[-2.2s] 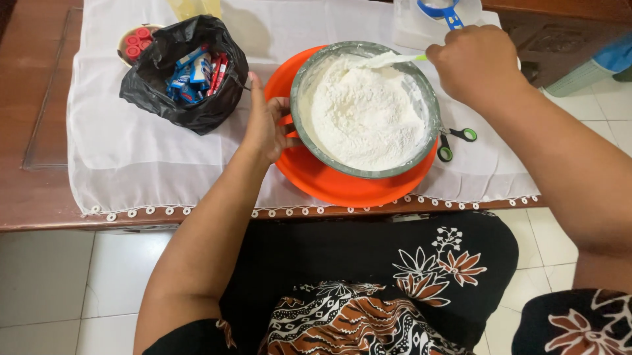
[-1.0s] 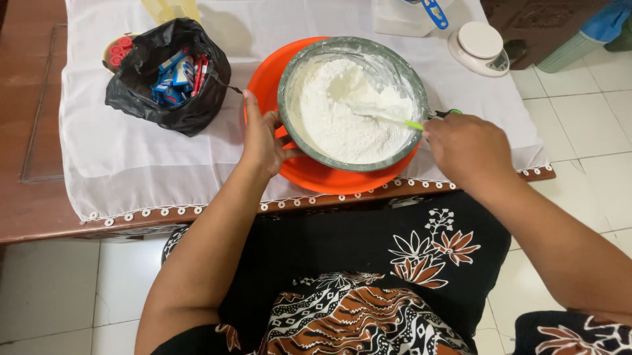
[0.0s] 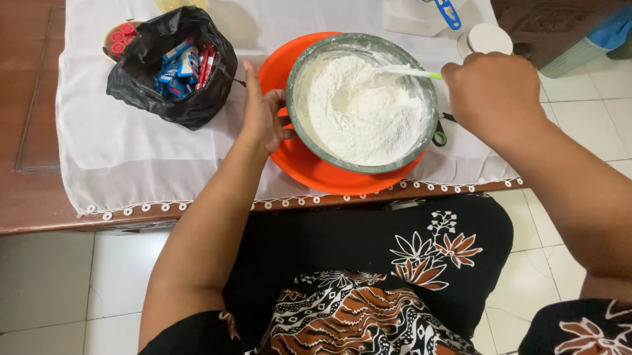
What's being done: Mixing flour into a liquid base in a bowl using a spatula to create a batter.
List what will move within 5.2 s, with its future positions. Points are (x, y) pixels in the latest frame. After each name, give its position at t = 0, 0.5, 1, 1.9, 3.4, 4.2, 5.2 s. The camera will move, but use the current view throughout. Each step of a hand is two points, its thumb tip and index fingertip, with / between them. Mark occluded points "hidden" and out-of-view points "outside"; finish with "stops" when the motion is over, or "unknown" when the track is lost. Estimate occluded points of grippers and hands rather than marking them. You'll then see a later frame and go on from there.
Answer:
green-handled spatula: (415, 73) (419, 121) (403, 109) (398, 90) (406, 117) (412, 130) (416, 98)
left hand: (242, 66)/(289, 99) (250, 102)/(303, 123) (262, 93)/(294, 116) (250, 75)/(291, 98) (257, 82)/(302, 108) (244, 67)/(295, 93) (281, 109)/(314, 128)
right hand: (480, 94)/(470, 93) (436, 134)/(439, 142) (435, 126)/(435, 128) (432, 96)/(431, 101) (434, 129)/(435, 131) (448, 131)/(453, 142) (434, 107)/(440, 111)

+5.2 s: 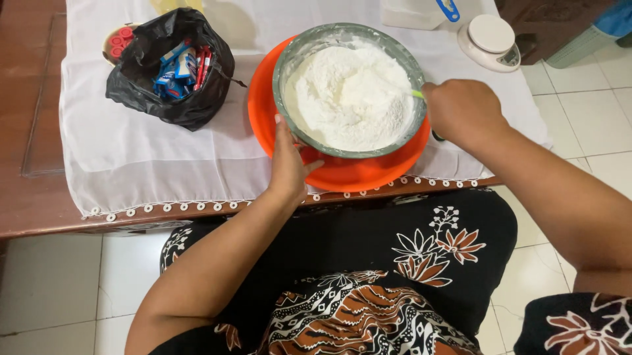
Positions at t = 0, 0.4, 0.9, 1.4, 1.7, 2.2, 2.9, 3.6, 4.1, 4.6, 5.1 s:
green-handled spatula: (413, 94) (401, 78) (385, 45) (419, 107) (410, 103) (409, 105) (394, 82) (417, 105) (397, 107) (401, 112) (390, 99)
grey mixing bowl of flour: (351, 91) (349, 89) (342, 90) (353, 100) (354, 100) (356, 99) (353, 99) (351, 101) stops
left hand: (275, 109)/(309, 127) (252, 80)/(277, 103) (233, 76)/(273, 105) (256, 89)/(304, 112) (255, 93)/(304, 113) (248, 81)/(289, 108) (235, 73)/(280, 101) (244, 108)/(294, 127) (270, 102)/(295, 115) (252, 80)/(274, 109) (242, 66)/(284, 95)
right hand: (431, 103)/(438, 106) (449, 84)/(457, 89) (456, 57)/(441, 58) (445, 112)/(450, 125) (435, 111)/(437, 116) (458, 115)/(456, 114) (432, 84)/(433, 98) (434, 111)/(439, 122) (426, 118)/(433, 125) (449, 118)/(446, 123) (418, 99)/(423, 107)

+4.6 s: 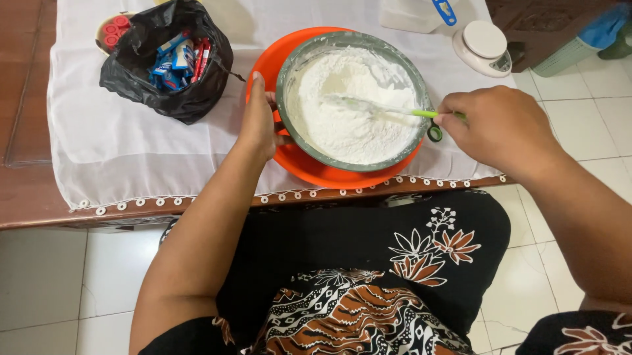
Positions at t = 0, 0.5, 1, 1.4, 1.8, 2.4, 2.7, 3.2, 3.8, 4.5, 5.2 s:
green-handled spatula: (401, 110) (389, 98) (407, 83) (412, 118) (405, 110) (394, 114) (398, 89) (402, 76) (411, 111) (411, 115) (403, 80)
left hand: (254, 74)/(276, 104) (245, 59)/(286, 90) (228, 82)/(281, 109) (270, 87)/(302, 114) (256, 73)/(287, 105) (251, 61)/(283, 94) (248, 61)/(286, 96) (235, 68)/(279, 102) (268, 87)/(303, 119) (254, 74)/(288, 104) (221, 53)/(279, 87)
right hand: (447, 117)/(444, 123) (416, 98)/(421, 107) (460, 106)/(453, 105) (432, 118)/(438, 133) (435, 121)/(439, 132) (428, 117)/(428, 128) (435, 93)/(442, 100) (454, 101)/(445, 101) (434, 118)/(436, 124) (452, 127)/(449, 128) (441, 88)/(452, 100)

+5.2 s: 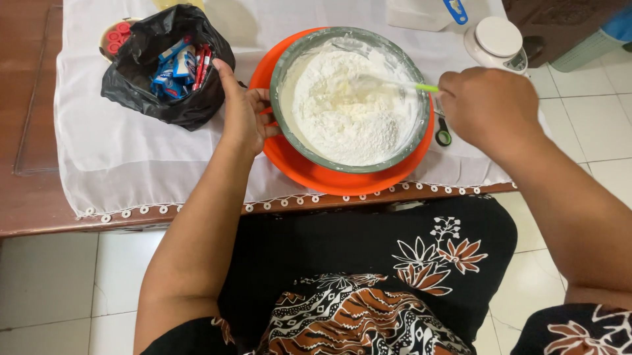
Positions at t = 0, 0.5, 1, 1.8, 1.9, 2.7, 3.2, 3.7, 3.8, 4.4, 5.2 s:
green-handled spatula: (407, 85) (398, 100) (405, 114) (390, 95) (388, 87) (395, 54) (423, 111) (396, 112) (401, 119) (385, 111) (401, 67)
grey mixing bowl of flour: (351, 100) (349, 100) (349, 99) (350, 104) (352, 105) (351, 106) (357, 110) (359, 107) (360, 106) (354, 107) (352, 108)
left hand: (215, 66)/(276, 96) (217, 65)/(276, 95) (217, 67)/(276, 95) (254, 82)/(281, 133) (262, 89)/(296, 143) (215, 72)/(280, 99) (238, 99)/(290, 127) (242, 86)/(289, 112) (241, 84)/(285, 109) (235, 79)/(282, 106) (216, 88)/(287, 106)
right hand: (447, 94)/(459, 105) (420, 106)/(421, 112) (453, 128)/(461, 130) (438, 106)/(431, 104) (427, 91)/(427, 97) (460, 62)/(449, 60) (439, 114)/(446, 127) (431, 128)/(434, 136) (438, 134)/(444, 143) (418, 111)/(424, 124) (462, 85)/(453, 84)

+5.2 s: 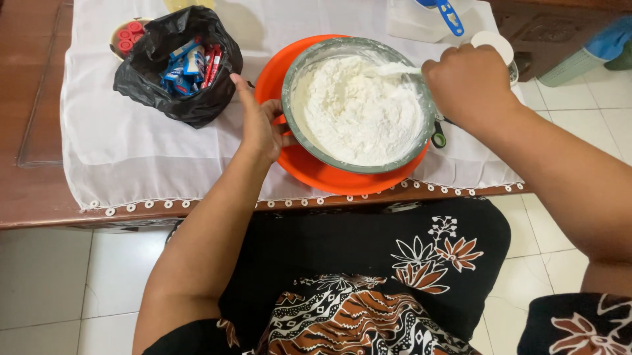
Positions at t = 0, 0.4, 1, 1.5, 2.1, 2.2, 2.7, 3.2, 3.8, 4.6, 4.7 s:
green-handled spatula: (403, 70) (426, 119) (400, 115) (388, 116) (400, 65) (400, 70) (418, 115) (400, 108) (386, 106) (392, 69) (408, 86)
left hand: (231, 80)/(296, 102) (251, 90)/(305, 114) (254, 78)/(295, 102) (247, 76)/(293, 102) (237, 68)/(291, 96) (234, 74)/(291, 99) (256, 93)/(307, 113) (254, 81)/(297, 104) (246, 80)/(290, 92) (228, 74)/(286, 101) (227, 83)/(284, 107)
right hand: (461, 88)/(452, 87) (442, 129)/(442, 141) (435, 138)/(433, 136) (420, 121)/(423, 133) (458, 87)/(448, 80) (460, 95)/(446, 88) (435, 122)/(437, 130) (434, 127)/(434, 127) (419, 110)/(420, 118) (457, 83)/(445, 83) (464, 101)/(451, 103)

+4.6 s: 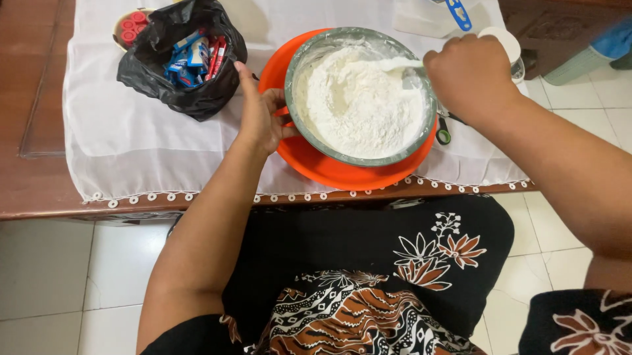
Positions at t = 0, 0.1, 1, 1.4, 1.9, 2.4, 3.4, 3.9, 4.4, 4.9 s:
green-handled spatula: (399, 64) (415, 82) (411, 114) (420, 117) (416, 86) (409, 76) (411, 113) (402, 108) (397, 50) (409, 77)
grey mixing bowl of flour: (360, 96) (362, 96) (374, 102) (375, 100) (375, 100) (369, 94) (371, 93) (369, 92) stops
left hand: (235, 66)/(292, 95) (233, 75)/(290, 101) (265, 80)/(304, 107) (264, 77)/(303, 104) (260, 69)/(303, 95) (242, 81)/(295, 105) (268, 79)/(309, 108) (256, 62)/(295, 93) (252, 48)/(296, 80) (251, 81)/(298, 104)
right hand: (465, 79)/(453, 79) (472, 98)/(459, 100) (442, 134)/(441, 134) (459, 125)/(454, 129) (457, 88)/(454, 100) (470, 96)/(454, 101) (458, 144)/(450, 132) (427, 111)/(433, 124) (466, 71)/(455, 67) (464, 97)/(450, 101)

